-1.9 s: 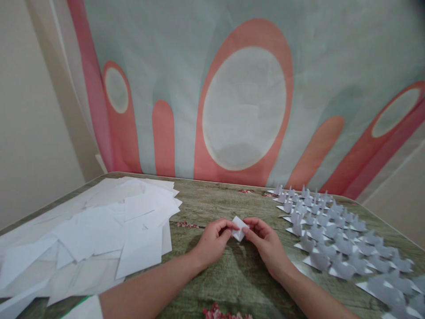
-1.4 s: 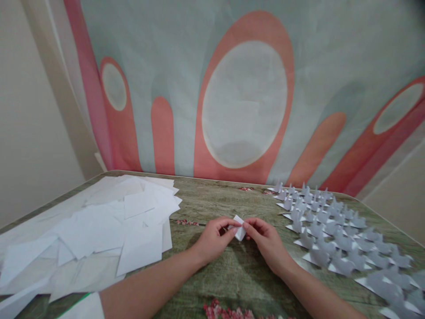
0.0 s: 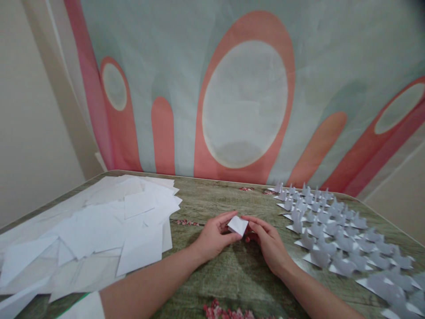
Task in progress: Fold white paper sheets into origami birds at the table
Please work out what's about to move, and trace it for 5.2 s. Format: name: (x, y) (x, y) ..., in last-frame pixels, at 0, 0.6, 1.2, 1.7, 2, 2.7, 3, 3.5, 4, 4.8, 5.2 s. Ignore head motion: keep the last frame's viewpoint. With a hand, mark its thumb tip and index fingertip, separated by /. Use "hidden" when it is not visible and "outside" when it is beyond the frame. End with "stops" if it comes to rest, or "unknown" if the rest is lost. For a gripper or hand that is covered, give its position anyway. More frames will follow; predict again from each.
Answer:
small folded white paper: (238, 225) (238, 225) (239, 228) (239, 236) (237, 236) (236, 238) (238, 238) (236, 239) (236, 241) stops
left hand: (243, 239)/(240, 213) (243, 238)/(239, 212) (244, 241)/(241, 215) (237, 242)/(245, 226) (234, 242)/(244, 229) (232, 240)/(241, 229) (234, 238)/(242, 230) (235, 240)/(243, 233) (237, 240)/(245, 234) (237, 235)/(244, 233) (238, 239)/(245, 235)
right hand: (250, 222)/(242, 219) (248, 223)/(241, 219) (243, 231)/(239, 222) (246, 238)/(239, 232) (244, 238)/(238, 232) (247, 232)/(243, 230) (245, 232)/(240, 232) (243, 233)/(238, 235) (240, 237)/(239, 236) (241, 237)/(239, 238) (242, 233)/(239, 240)

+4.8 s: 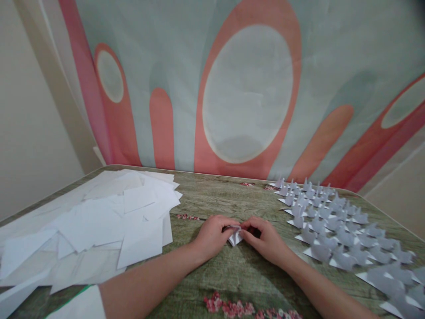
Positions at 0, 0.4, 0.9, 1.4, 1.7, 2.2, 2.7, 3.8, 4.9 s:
left hand: (237, 230)/(244, 227) (239, 233)/(246, 230) (238, 233)/(246, 229) (234, 231)/(240, 219) (233, 232)/(239, 224) (234, 233)/(240, 227) (232, 233)/(240, 222) (236, 229)/(242, 226) (236, 228)/(241, 228)
right hand: (241, 232)/(240, 232) (242, 228)/(239, 234) (241, 230)/(237, 233) (239, 234)/(234, 231) (239, 234)/(234, 231) (238, 233)/(234, 231) (238, 232)/(231, 231) (240, 230)/(235, 237) (244, 234)/(235, 232)

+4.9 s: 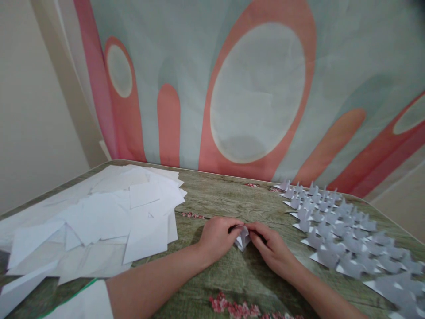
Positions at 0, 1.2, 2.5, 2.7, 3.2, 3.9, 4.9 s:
left hand: (242, 229)/(247, 229) (241, 234)/(249, 223) (246, 229)/(249, 227) (246, 229)/(250, 227) (246, 230)/(251, 228) (244, 236)/(251, 233) (238, 238)/(250, 232)

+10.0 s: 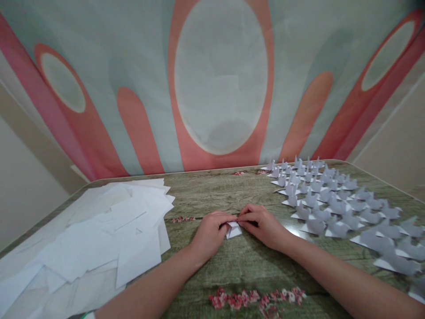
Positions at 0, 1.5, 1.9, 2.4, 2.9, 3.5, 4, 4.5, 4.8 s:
left hand: (228, 226)/(242, 220) (230, 220)/(237, 215) (231, 223)/(238, 219) (235, 233)/(241, 221) (237, 229)/(243, 224) (237, 229)/(243, 224) (235, 229)/(243, 225) (235, 229)/(239, 227) (234, 229)/(238, 229)

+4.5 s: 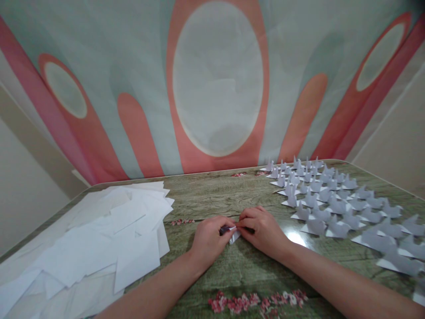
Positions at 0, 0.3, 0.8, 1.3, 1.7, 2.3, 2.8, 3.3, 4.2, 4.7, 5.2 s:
left hand: (234, 231)/(238, 229) (233, 231)/(238, 231) (234, 230)/(238, 231) (234, 230)/(237, 232) (234, 226)/(237, 232) (235, 229)/(240, 231) (239, 239)/(242, 233) (242, 249)/(240, 231) (230, 266)/(232, 242) (233, 260)/(232, 243) (228, 246)/(231, 244)
right hand: (239, 226)/(238, 232) (239, 227)/(237, 231) (239, 227)/(237, 230) (240, 226)/(237, 229) (239, 226)/(240, 230) (244, 225)/(238, 227) (246, 227)/(239, 228) (245, 227)/(233, 228) (245, 223)/(232, 229) (240, 234)/(235, 234) (242, 249)/(234, 240)

